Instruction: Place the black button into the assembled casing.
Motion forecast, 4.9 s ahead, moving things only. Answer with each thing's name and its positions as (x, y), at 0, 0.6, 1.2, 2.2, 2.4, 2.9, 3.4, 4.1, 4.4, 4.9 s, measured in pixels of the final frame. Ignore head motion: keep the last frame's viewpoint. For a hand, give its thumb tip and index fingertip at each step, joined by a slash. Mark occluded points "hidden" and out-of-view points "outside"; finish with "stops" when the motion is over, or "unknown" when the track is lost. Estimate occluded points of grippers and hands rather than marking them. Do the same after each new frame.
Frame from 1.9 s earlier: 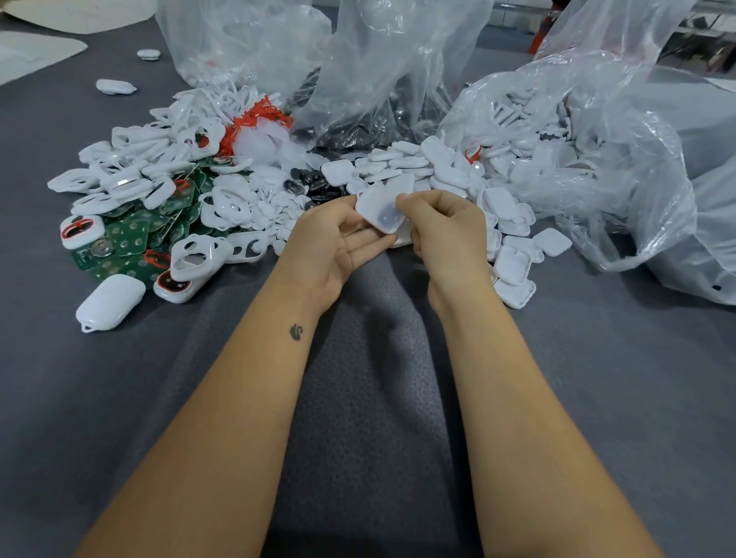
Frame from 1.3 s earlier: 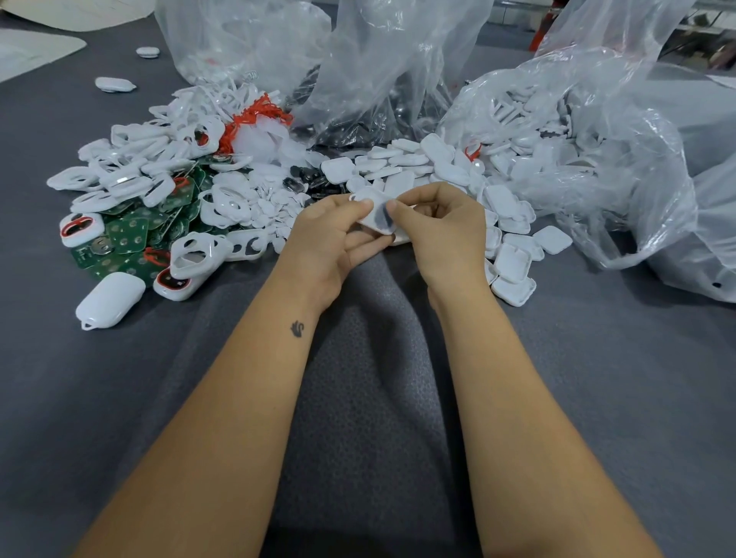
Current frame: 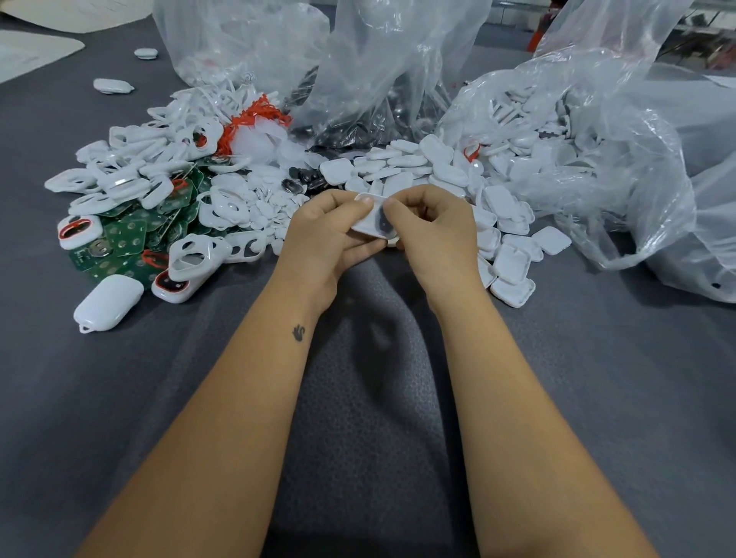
white casing with red-rimmed black face: (370, 216) (369, 219) (269, 161) (221, 168) (287, 174) (325, 195) (379, 195) (374, 211) (378, 200) (379, 197)
translucent white insert sheet: (373, 216) (371, 220) (274, 161) (227, 168) (293, 174) (330, 195) (384, 195) (378, 211) (383, 200) (379, 197)
green circuit board: hidden hidden hidden (281, 202) (335, 180) (393, 192) (421, 193) (439, 187) (425, 189) (410, 190)
white casing with red-rimmed black face: (178, 284) (178, 284) (178, 284) (283, 249) (276, 250) (256, 253) stops
left hand: (369, 201)/(370, 202) (368, 197)/(376, 202) (254, 149)/(269, 153) (207, 158)/(216, 159) (277, 162)/(282, 163) (311, 185)/(326, 186) (354, 194)/(385, 185) (369, 223)/(383, 205) (375, 217)/(386, 189) (377, 219)/(388, 182)
right hand: (386, 207)/(384, 212) (382, 204)/(379, 211) (302, 226)/(296, 210) (285, 206)/(274, 195) (345, 183)/(343, 147) (404, 199)/(411, 189) (425, 205)/(445, 185) (440, 195)/(452, 179) (424, 199)/(438, 186) (415, 201)/(426, 179)

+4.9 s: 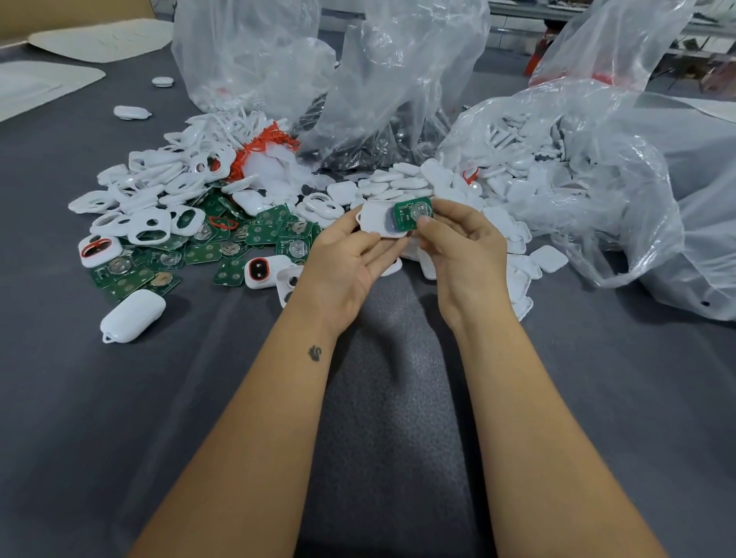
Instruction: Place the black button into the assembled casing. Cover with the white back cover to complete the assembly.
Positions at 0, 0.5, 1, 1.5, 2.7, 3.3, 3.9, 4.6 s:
green circuit board: (412, 213) (434, 217) (408, 220) (413, 218) (396, 229) (390, 225) stops
left hand: (380, 239)/(391, 205) (382, 232)/(397, 216) (387, 232)/(402, 208) (387, 235)/(398, 204) (398, 230)/(406, 218) (390, 226)/(392, 216) stops
right hand: (416, 223)/(427, 202) (430, 216)/(443, 199) (419, 222)/(422, 198) (427, 212)/(430, 206) (410, 219)/(415, 220) (407, 220)/(399, 221) (421, 217)/(397, 223) (404, 217)/(392, 220)

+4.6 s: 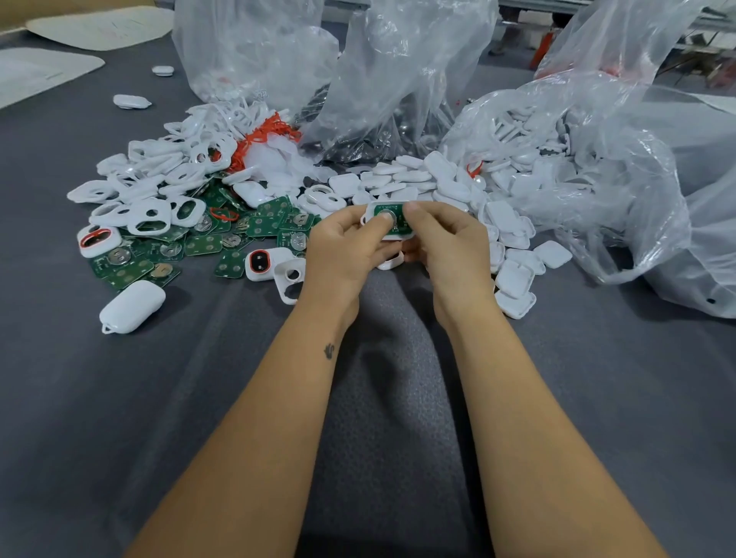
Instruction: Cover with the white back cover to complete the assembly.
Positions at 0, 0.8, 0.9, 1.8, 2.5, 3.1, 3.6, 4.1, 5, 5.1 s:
white casing with red-rimmed black face: (390, 220) (360, 202) (350, 199) (372, 212) (376, 212) (386, 218) (381, 219) (386, 225) (394, 225) (397, 228)
green circuit board: (392, 219) (362, 201) (352, 198) (376, 211) (379, 211) (388, 217) (383, 218) (379, 226) hidden hidden
white back cover: hidden hidden hidden (432, 229) (432, 201) (439, 189) (437, 195) (401, 217) (395, 222) (398, 225)
left hand: (388, 217)/(393, 213) (359, 200)/(363, 198) (348, 197)/(356, 197) (371, 208)/(377, 201) (376, 208)/(383, 200) (385, 212)/(386, 200) (380, 214)/(382, 201) (355, 203)/(385, 204) (386, 214)/(398, 205) (390, 217)/(398, 205)
right hand: (408, 210)/(396, 213) (437, 219)/(420, 206) (433, 231)/(411, 215) (417, 235)/(434, 201) (439, 207)/(443, 192) (442, 197)/(446, 194) (448, 197)/(450, 182) (419, 214)/(416, 202) (416, 209)/(405, 211) (419, 202)/(402, 217)

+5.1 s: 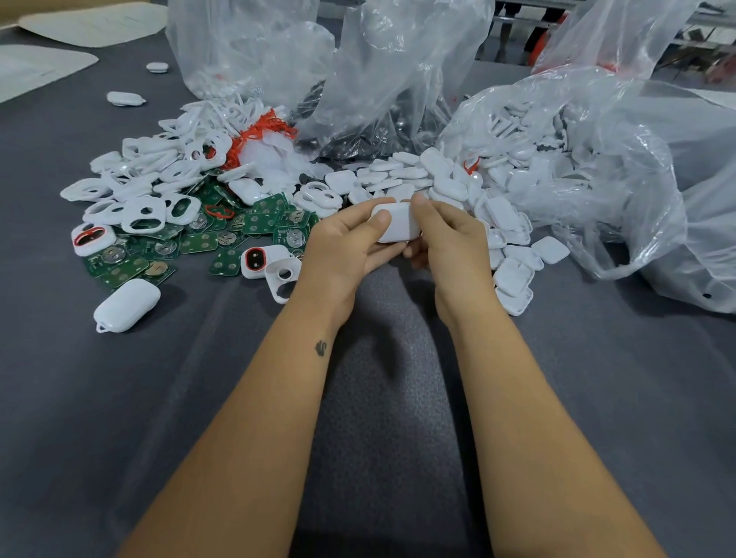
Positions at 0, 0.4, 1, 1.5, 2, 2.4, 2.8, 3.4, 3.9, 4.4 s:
white casing with red-rimmed black face: (393, 224) (394, 227) (390, 226) (392, 225) (405, 213) (396, 232) (401, 227) (393, 217) (394, 206) (399, 209)
white back cover: (394, 222) (395, 225) (392, 225) (393, 224) (405, 213) (396, 232) (401, 227) (393, 217) (394, 206) (399, 206)
left hand: (386, 214)/(395, 201) (386, 218)/(395, 205) (382, 216)/(391, 208) (387, 211)/(395, 207) (398, 224)/(399, 195) (388, 211)/(393, 209) (382, 212)/(392, 215) (385, 205)/(391, 197) (380, 198)/(388, 187) (391, 209)/(391, 189)
right hand: (415, 198)/(399, 214) (413, 204)/(403, 214) (401, 206)/(387, 215) (406, 199)/(392, 224) (413, 209)/(414, 204) (400, 208)/(391, 209) (412, 203)/(393, 210) (406, 210)/(401, 200) (440, 190)/(405, 186) (404, 207)/(408, 195)

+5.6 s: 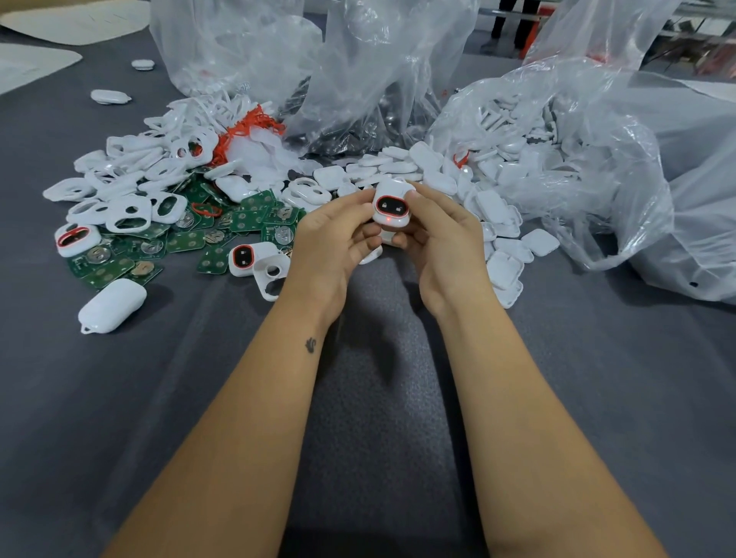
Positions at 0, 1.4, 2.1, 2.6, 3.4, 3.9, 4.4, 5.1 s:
white casing with red-rimmed black face: (392, 205) (384, 202) (387, 201) (386, 206) (388, 207) (396, 218) (499, 227) (592, 288)
left hand: (368, 210)/(379, 195) (371, 212)/(384, 204) (368, 210)/(384, 202) (376, 216)/(393, 209) (379, 220)/(391, 204) (371, 210)/(393, 207) (402, 236)/(426, 226) (478, 290)/(499, 292)
right hand: (405, 198)/(394, 186) (396, 204)/(386, 178) (398, 206)/(383, 191) (398, 208)/(383, 195) (399, 205)/(386, 194) (400, 208)/(391, 206) (502, 220)/(508, 204) (633, 324)/(602, 302)

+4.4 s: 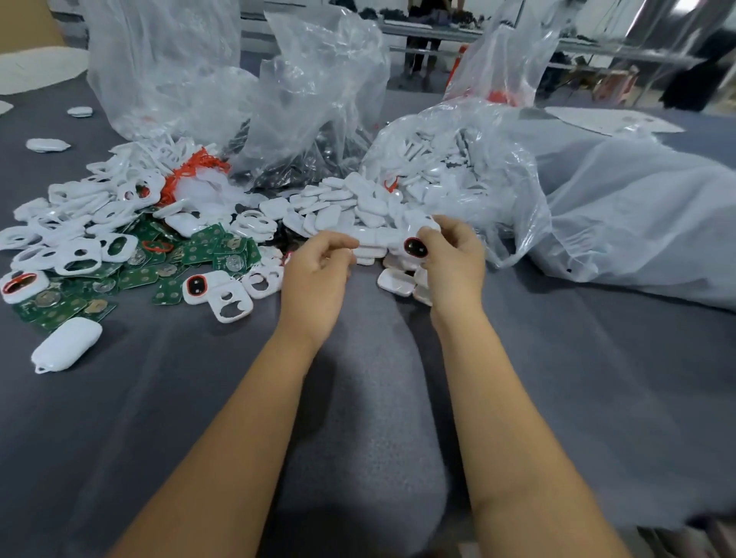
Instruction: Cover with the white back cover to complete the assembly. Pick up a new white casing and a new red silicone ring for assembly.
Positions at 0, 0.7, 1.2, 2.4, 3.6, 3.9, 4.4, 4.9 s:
white casing with red-rimmed black face: (419, 239) (499, 282) (552, 310) stops
empty white casing with cutouts: hidden hidden hidden hidden (316, 216) (290, 215) (250, 210) (252, 202)
left hand: (341, 253)/(360, 243) (413, 294)/(431, 294) (333, 270)/(355, 246) (146, 267)/(138, 236) (301, 237)/(308, 221) (280, 220)/(283, 208) (247, 213)/(241, 211) (248, 210)/(244, 205)
right hand: (423, 233)/(424, 220) (536, 308)/(514, 293) (360, 262)/(355, 251) (279, 261)/(267, 257) (305, 227)/(304, 228) (287, 233)/(282, 223) (310, 265)/(290, 251) (297, 255)/(293, 255)

